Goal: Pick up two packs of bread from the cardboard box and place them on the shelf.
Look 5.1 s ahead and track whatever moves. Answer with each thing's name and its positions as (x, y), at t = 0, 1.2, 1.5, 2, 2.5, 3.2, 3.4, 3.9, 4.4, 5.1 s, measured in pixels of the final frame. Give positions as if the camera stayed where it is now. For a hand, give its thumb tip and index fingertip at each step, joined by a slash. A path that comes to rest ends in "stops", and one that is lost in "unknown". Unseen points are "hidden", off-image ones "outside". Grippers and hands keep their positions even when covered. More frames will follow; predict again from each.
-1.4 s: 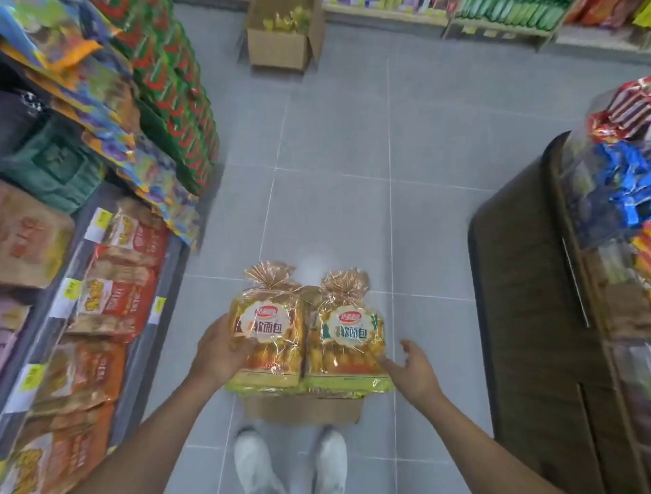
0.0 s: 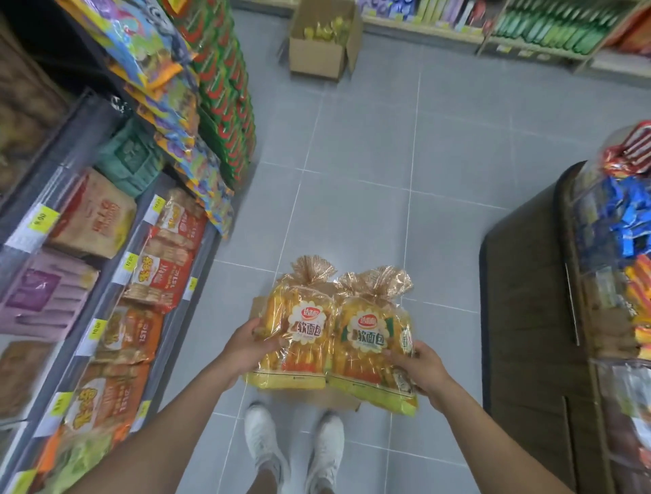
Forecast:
yellow-trimmed bread bag: (297, 334) hidden hidden hidden outside outside outside outside outside outside
green-trimmed bread bag: (371, 344) outside outside hidden outside outside outside outside outside outside
right hand: (383, 353)/(389, 349) outside unknown

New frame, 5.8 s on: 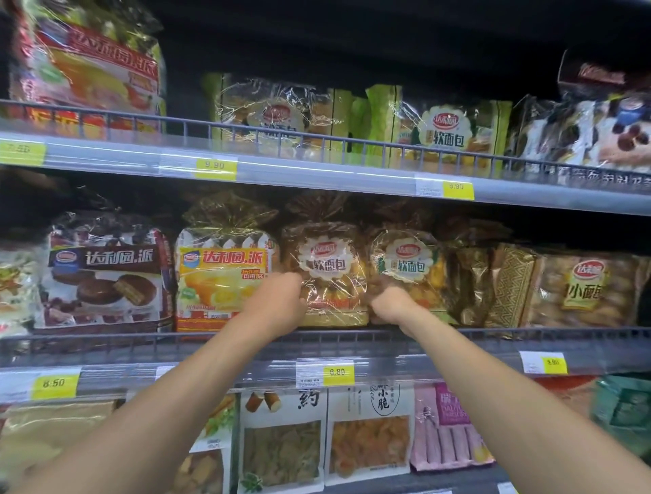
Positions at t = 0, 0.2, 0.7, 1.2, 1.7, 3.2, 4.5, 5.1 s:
green-trimmed bread bag: hidden hidden hidden hidden hidden hidden (617, 408) (366, 331)
green-trimmed bread bag: hidden hidden hidden hidden hidden hidden outside (521, 352)
left hand: (300, 296)/(301, 290) (298, 306)/(315, 301) (309, 311)/(311, 301) (428, 333)/(419, 288) outside unknown
right hand: (358, 296)/(367, 282) (359, 297)/(360, 291) (345, 300)/(337, 287) (444, 340)/(444, 301) outside unknown

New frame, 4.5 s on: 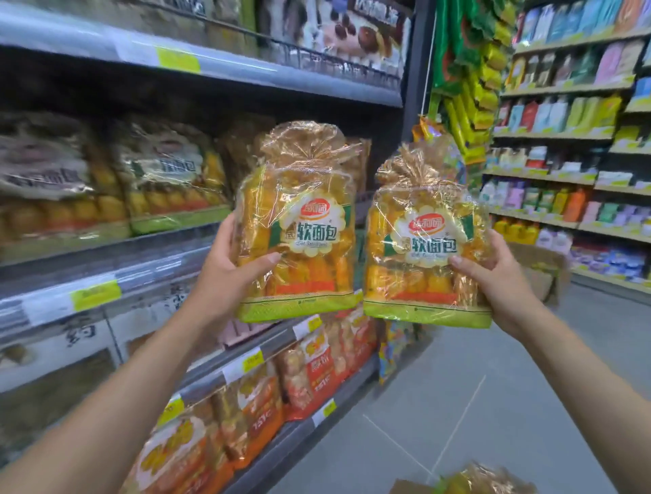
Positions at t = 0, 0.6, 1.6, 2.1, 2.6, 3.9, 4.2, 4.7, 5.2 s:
green-trimmed bread bag: (301, 234) (65, 228) outside outside (3, 197) (13, 182) (10, 179) (16, 177) (24, 176)
green-trimmed bread bag: (427, 250) (263, 219) (184, 169) (185, 173) (189, 168) stops
left hand: (281, 254)/(256, 209) (55, 257)/outside outside outside outside outside (26, 225)/outside (95, 236)/(104, 228) (122, 212)/(107, 211)
right hand: (448, 257)/(467, 224) (285, 224)/(295, 195) (201, 173)/(226, 160) (206, 166)/(231, 143) (110, 205)/(138, 198) (115, 211)/(140, 179) (152, 210)/(164, 177) (180, 220)/(184, 207) (165, 213)/(176, 198)

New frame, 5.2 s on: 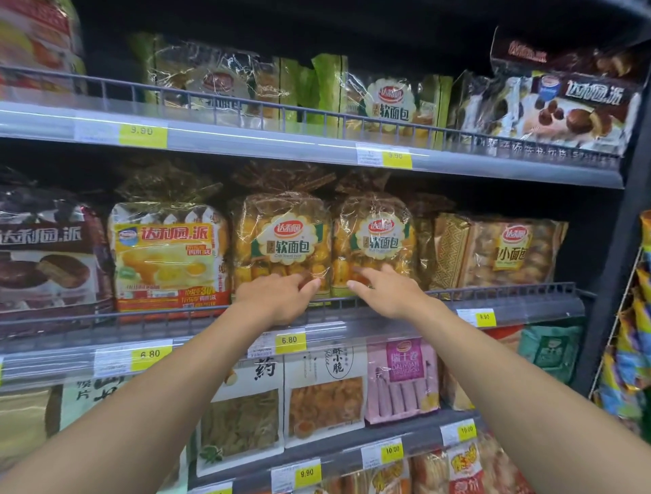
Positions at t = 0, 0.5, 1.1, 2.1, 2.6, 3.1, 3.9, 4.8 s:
green-trimmed bread bag: (284, 247) (278, 247) (291, 227) stops
green-trimmed bread bag: hidden hidden hidden outside outside outside (561, 417) (301, 309)
green-trimmed bread bag: hidden hidden hidden hidden hidden hidden outside (431, 291)
left hand: (322, 276)/(306, 271) (318, 278)/(300, 275) (404, 337)/(393, 307) outside outside outside (549, 442)/(498, 363) (283, 326)/(245, 280)
right hand: (349, 279)/(354, 265) (349, 283)/(354, 268) (469, 345)/(470, 317) unknown

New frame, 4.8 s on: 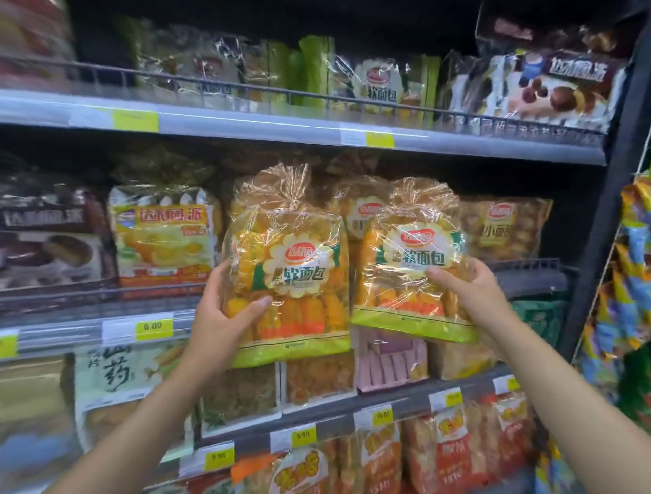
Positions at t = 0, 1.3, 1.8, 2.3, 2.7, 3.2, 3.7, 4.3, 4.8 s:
green-trimmed bread bag: (290, 280) (253, 280) (260, 278) (265, 272) (280, 233) (277, 212) (278, 215) (280, 218) (279, 229)
green-trimmed bread bag: (415, 265) (371, 217) (368, 218) (372, 225) stops
left hand: (273, 295)/(238, 254) (230, 296)/(200, 263) (239, 296)/(209, 268) (242, 285)/(210, 257) (257, 235)/(230, 222) (250, 214)/(234, 208) (261, 240)/(215, 185) (259, 254)/(259, 233) (261, 267)/(258, 247)
right hand: (428, 268)/(445, 260) (377, 220)/(411, 204) (348, 267)/(353, 250) (351, 268)/(354, 262) (314, 253)/(334, 229) (298, 263)/(308, 236) (294, 268)/(285, 249) (299, 262)/(291, 248) (293, 274)/(293, 261)

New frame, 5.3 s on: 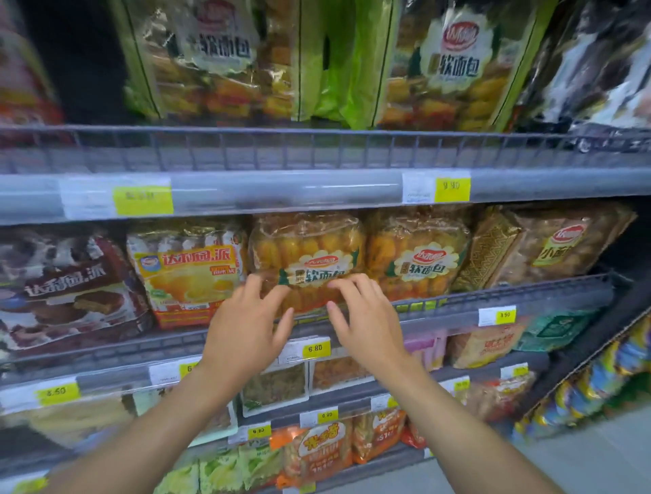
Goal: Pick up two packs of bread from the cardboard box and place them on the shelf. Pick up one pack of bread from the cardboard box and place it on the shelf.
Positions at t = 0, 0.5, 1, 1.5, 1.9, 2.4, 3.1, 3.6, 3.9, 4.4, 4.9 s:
left hand: (289, 310)/(283, 292) (303, 377)/(295, 305) outside outside outside outside outside outside outside outside unknown
right hand: (333, 302)/(333, 287) (431, 342)/(421, 284) outside unknown

